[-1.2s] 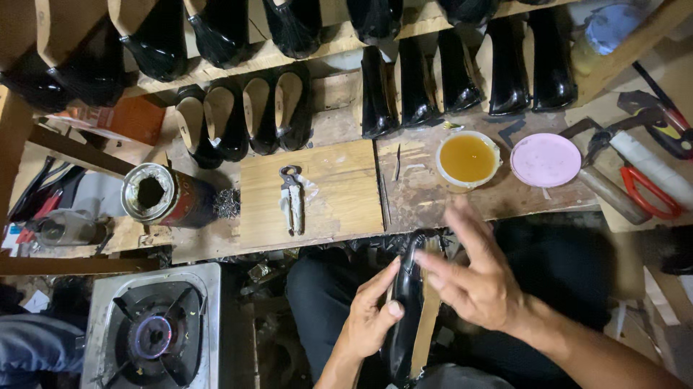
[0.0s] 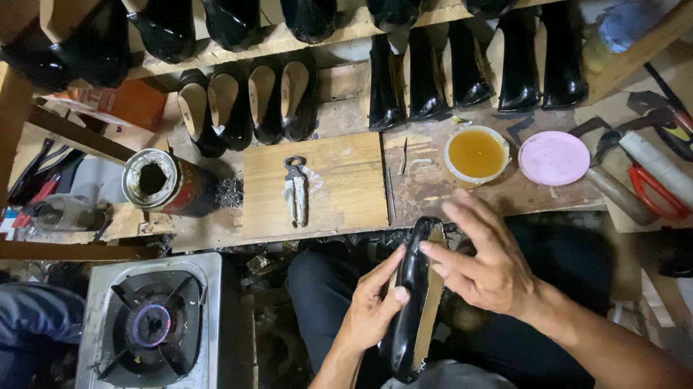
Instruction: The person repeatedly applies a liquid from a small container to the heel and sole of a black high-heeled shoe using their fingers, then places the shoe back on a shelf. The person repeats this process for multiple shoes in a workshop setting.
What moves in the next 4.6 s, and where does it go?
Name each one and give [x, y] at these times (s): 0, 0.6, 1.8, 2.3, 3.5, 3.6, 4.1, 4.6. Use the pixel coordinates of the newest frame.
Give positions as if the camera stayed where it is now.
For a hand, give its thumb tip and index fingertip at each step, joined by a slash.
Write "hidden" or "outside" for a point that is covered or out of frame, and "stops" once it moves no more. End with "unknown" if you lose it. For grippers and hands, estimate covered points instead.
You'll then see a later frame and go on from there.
black glossy shoe with tan underside: [416, 300] [385, 280] [410, 258] [427, 293] [410, 279] [391, 259] [401, 245] [424, 232]
left hand: [408, 292]/[402, 249] [356, 264]/[376, 242] [387, 250]/[387, 216] [401, 281]/[415, 242] [382, 258]/[393, 234] [359, 253]/[382, 229] [375, 245]/[383, 206] [402, 234]/[399, 200]
right hand: [432, 267]/[420, 254] [469, 188]/[480, 159] [421, 353]/[402, 325] [446, 295]/[426, 276] [448, 260]/[441, 241] [462, 210]/[462, 190] [466, 214]/[473, 214] [431, 328]/[408, 301]

